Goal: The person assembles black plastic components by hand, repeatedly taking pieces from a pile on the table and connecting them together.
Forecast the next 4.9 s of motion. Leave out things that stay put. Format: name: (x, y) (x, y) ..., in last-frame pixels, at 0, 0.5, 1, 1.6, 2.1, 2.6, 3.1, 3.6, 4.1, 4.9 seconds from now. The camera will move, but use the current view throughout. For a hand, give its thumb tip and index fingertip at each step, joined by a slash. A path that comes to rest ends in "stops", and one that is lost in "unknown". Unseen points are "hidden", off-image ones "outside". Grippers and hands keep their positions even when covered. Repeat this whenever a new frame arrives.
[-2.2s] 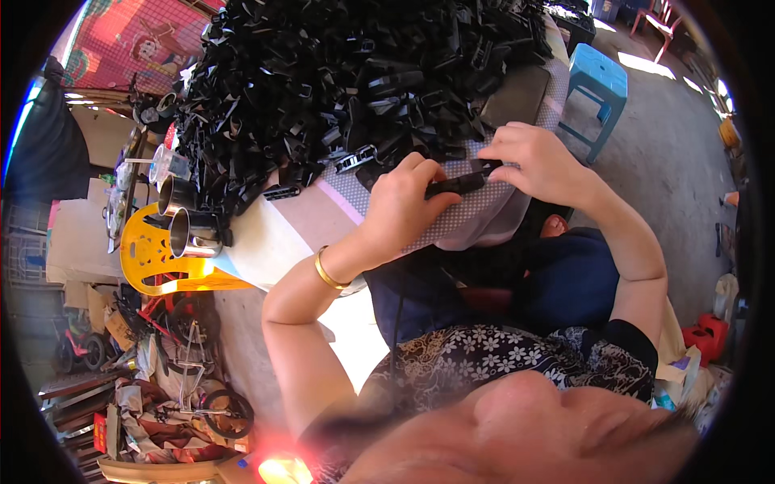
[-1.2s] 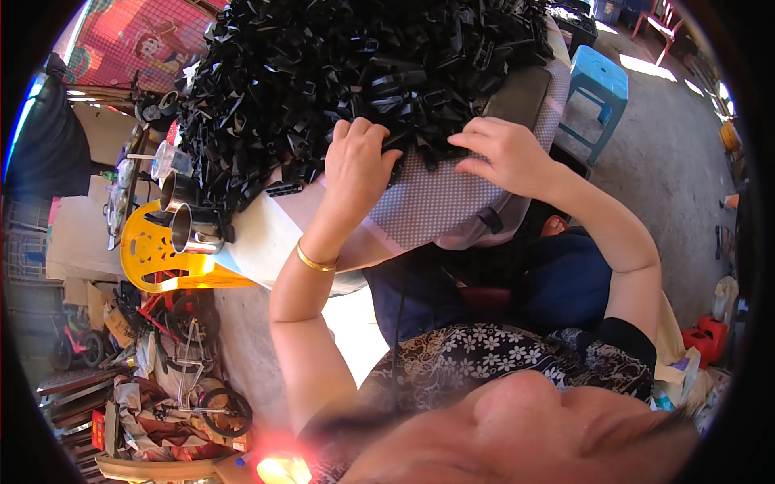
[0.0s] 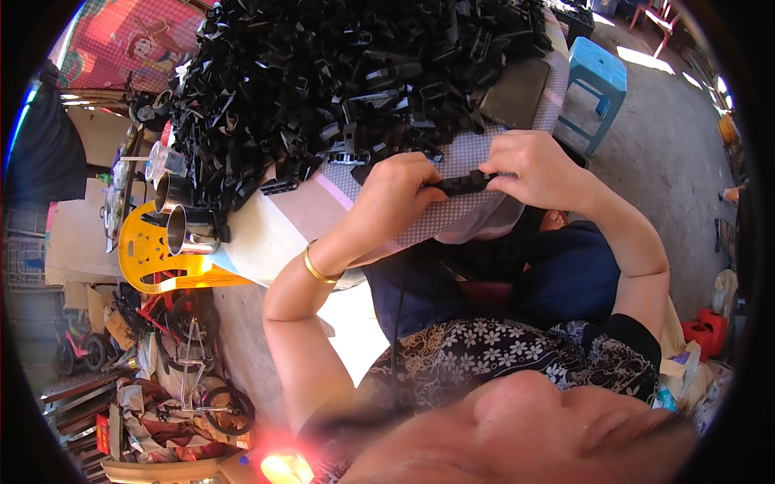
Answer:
black plastic shell: (451, 186) (472, 223) hidden hidden hidden hidden hidden hidden hidden hidden
black plastic shell: hidden hidden (377, 134) (442, 182) (453, 185) (463, 200) stops
black plastic shell: hidden hidden hidden (360, 124) (360, 124) (356, 121) (456, 177) stops
small black plastic insert: hidden hidden (447, 139) (476, 174) hidden hidden hidden hidden hidden hidden
small black plastic insert: hidden hidden hidden hidden hidden hidden hidden hidden (486, 149) (479, 172)
left hand: (441, 193)/(436, 180) (370, 167)/(367, 141) (372, 150)/(370, 121) (435, 190)/(431, 171) (445, 196)/(440, 175) (373, 138)/(347, 105) (441, 183)/(459, 163) (444, 187)/(449, 166) (448, 185)/(443, 167) (442, 187)/(437, 170)
right hand: (497, 188)/(491, 170) (479, 208)/(468, 186) (460, 141)/(446, 129) (489, 182)/(483, 167) (472, 194)/(470, 180) (472, 129)/(466, 103) (485, 140)/(467, 120) (487, 151)/(479, 126) (494, 152)/(472, 134) (492, 177)/(482, 159)

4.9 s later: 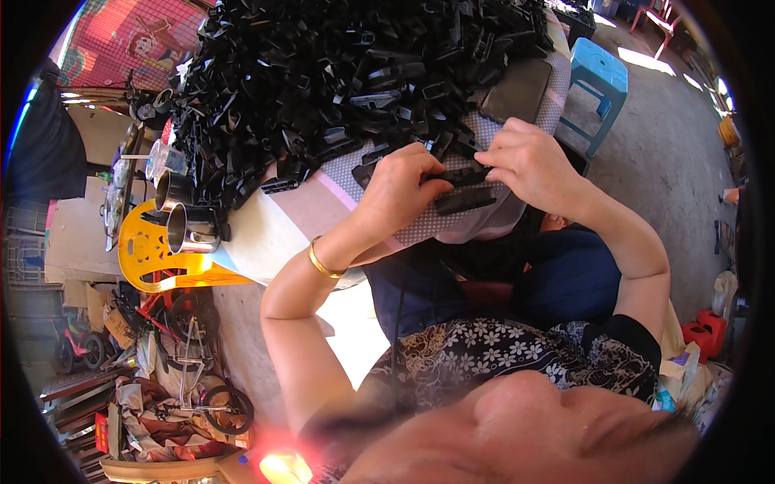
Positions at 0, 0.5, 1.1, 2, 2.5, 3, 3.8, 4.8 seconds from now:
black plastic shell: (453, 178) (477, 189) (478, 188) hidden hidden hidden hidden hidden
black plastic shell: hidden (417, 126) (429, 136) (464, 183) (469, 198) (469, 198) (469, 198) hidden
black plastic shell: hidden hidden hidden hidden hidden (378, 105) (452, 182) (471, 185)
small black plastic insert: hidden hidden (486, 134) (488, 177) hidden hidden hidden hidden
small black plastic insert: hidden hidden hidden hidden hidden (477, 147) (483, 174) hidden
left hand: (443, 186)/(439, 170) (419, 133)/(417, 115) (422, 143)/(417, 107) (457, 192)/(445, 180) (388, 100)/(382, 76) (387, 107)/(378, 100) (442, 188)/(436, 173) (339, 140)/(338, 119)
right hand: (494, 176)/(484, 158) (485, 179)/(486, 162) (490, 146)/(480, 121) (504, 186)/(497, 167) (476, 164)/(474, 141) (478, 153)/(471, 137) (499, 181)/(490, 165) (487, 197)/(480, 172)

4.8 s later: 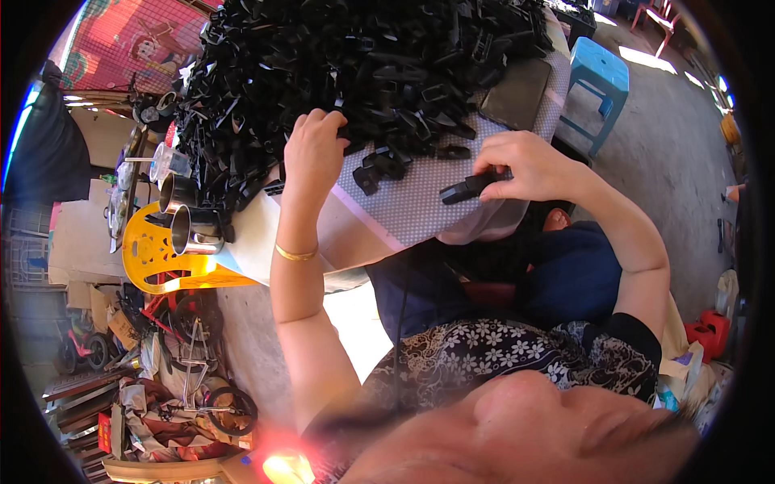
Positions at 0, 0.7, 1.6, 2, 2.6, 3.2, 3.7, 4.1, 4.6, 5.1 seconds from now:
black plastic shell: (344, 132) (458, 178) (454, 187) (460, 184) hidden hidden hidden hidden hidden hidden
black plastic shell: hidden hidden hidden hidden hidden (462, 176) (461, 183) (462, 180) (496, 202) hidden
small black plastic insert: (454, 152) (461, 148) (481, 167) hidden hidden hidden hidden hidden hidden hidden
small black plastic insert: hidden hidden hidden hidden (468, 122) (479, 159) (479, 167) hidden hidden hidden
left hand: (342, 143)/(340, 121) (457, 197)/(470, 164) (442, 203)/(437, 173) (448, 199)/(443, 184) (351, 146)/(343, 140) (458, 200)/(451, 185) (448, 199)/(440, 186) (453, 193)/(446, 182) (368, 133)/(371, 116) (373, 134)/(369, 123)
right hand: (488, 199)/(481, 173) (473, 159)/(460, 142) (494, 176)/(484, 157) (481, 192)/(475, 175) (471, 143)/(466, 115) (478, 169)/(469, 156) (491, 178)/(481, 159) (486, 187)/(475, 168) (518, 204)/(510, 185) (461, 134)/(448, 116)

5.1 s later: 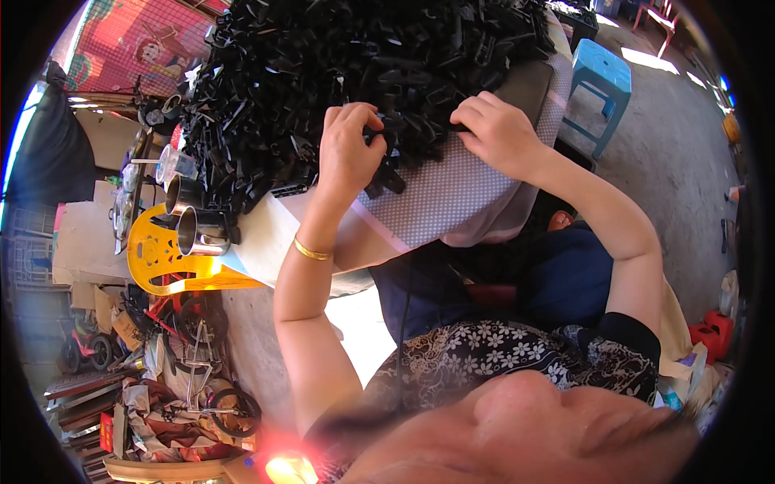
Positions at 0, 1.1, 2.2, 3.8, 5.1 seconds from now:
black plastic shell: (372, 129) (460, 182) (468, 197) stops
black plastic shell: hidden hidden (396, 117) (448, 169) (487, 182)
small black plastic insert: hidden hidden (482, 155) (464, 164) hidden
left hand: (378, 137)/(373, 126) (450, 197)/(445, 185) (391, 115)/(374, 79) (445, 178)/(440, 161) (399, 164)/(424, 163)
right hand: (464, 136)/(452, 118) (482, 185)/(477, 170) (494, 149)/(479, 142) (473, 169)/(464, 158) (451, 146)/(434, 129)

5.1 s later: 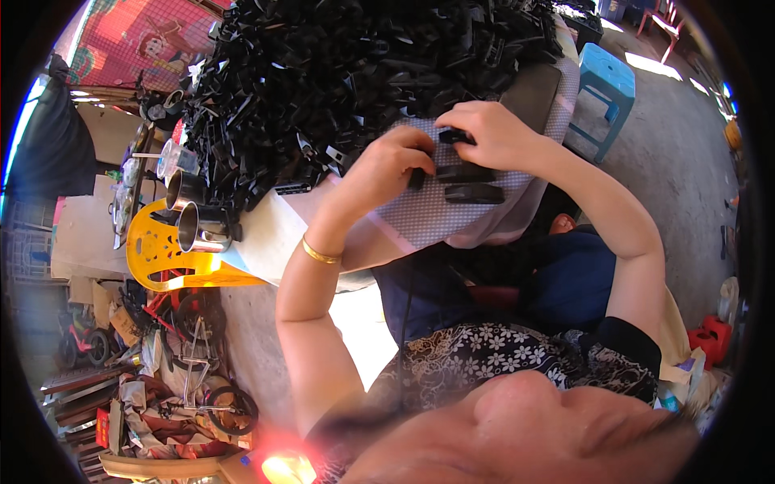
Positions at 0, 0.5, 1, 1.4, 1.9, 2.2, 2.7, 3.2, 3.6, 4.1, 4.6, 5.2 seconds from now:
black plastic shell: (418, 173) (457, 155) (452, 154) (478, 163) (482, 166) (482, 166) (482, 166) (482, 166) (482, 166) hidden hidden hidden
black plastic shell: hidden hidden hidden hidden (413, 114) (447, 151) (442, 156) (454, 154) (458, 151) (499, 178) stops
black plastic shell: hidden hidden hidden hidden hidden hidden hidden hidden hidden hidden (413, 117) (442, 166)
small black plastic insert: (454, 136) (502, 151) (480, 147) hidden hidden hidden hidden hidden hidden hidden hidden hidden
small black plastic insert: hidden hidden hidden hidden (455, 108) (455, 114) (463, 138) (483, 144) (478, 146) hidden hidden hidden
small black plastic insert: hidden hidden hidden hidden hidden hidden hidden hidden hidden hidden (441, 123) (470, 151)
left hand: (406, 164)/(431, 163) (448, 169)/(450, 149) (444, 164)/(439, 150) (461, 173)/(458, 154) (414, 125)/(405, 97) (439, 163)/(435, 144) (447, 164)/(444, 146) (448, 163)/(442, 145) (446, 163)/(440, 147) (479, 198)/(485, 169) (421, 121)/(412, 104) (445, 178)/(435, 157)
right hand: (458, 146)/(441, 130) (507, 158)/(499, 140) (488, 153)/(481, 135) (446, 107)/(448, 90) (445, 117)/(427, 82) (458, 114)/(438, 94) (467, 142)/(455, 123) (497, 154)/(488, 138) (487, 152)/(480, 132) (437, 82)/(439, 68) (445, 141)/(434, 119) (478, 163)/(467, 146)

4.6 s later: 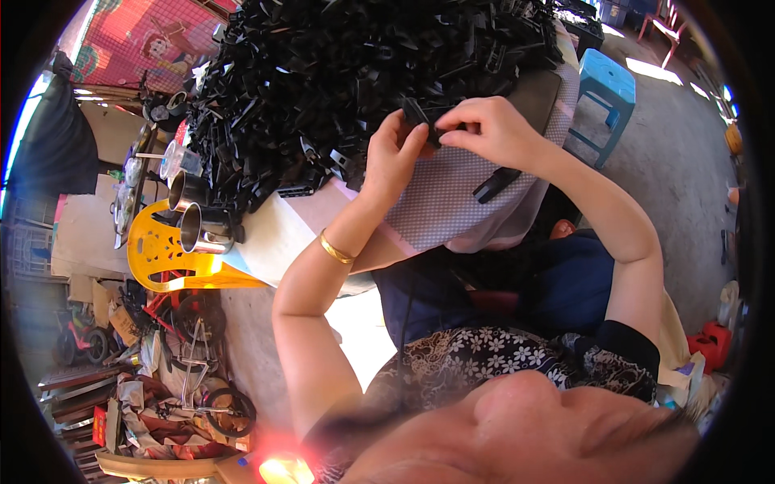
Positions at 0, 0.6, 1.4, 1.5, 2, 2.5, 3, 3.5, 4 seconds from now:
black plastic shell: (419, 121) (446, 170) (476, 171) (476, 174) stops
black plastic shell: hidden hidden hidden hidden (454, 156) (448, 162) (451, 161) (487, 181) (487, 182)
small black plastic insert: (446, 128) (473, 156) hidden hidden hidden hidden hidden hidden hidden
small black plastic insert: hidden hidden hidden hidden (461, 125) (477, 145) hidden hidden hidden
left hand: (426, 126)/(418, 109) (448, 182)/(439, 161) (467, 187)/(458, 167) (464, 184)/(456, 165) (442, 170)/(446, 146) (445, 172)/(440, 153) (449, 173)/(446, 157) (470, 191)/(481, 171) (442, 142)/(428, 111)
right hand: (449, 146)/(439, 124) (482, 168)/(471, 151) (466, 113)/(462, 98) (464, 110)/(460, 99) (469, 126)/(471, 124) (482, 156)/(470, 134) (474, 169)/(463, 152) (472, 68)/(469, 61) (453, 157)/(451, 148)

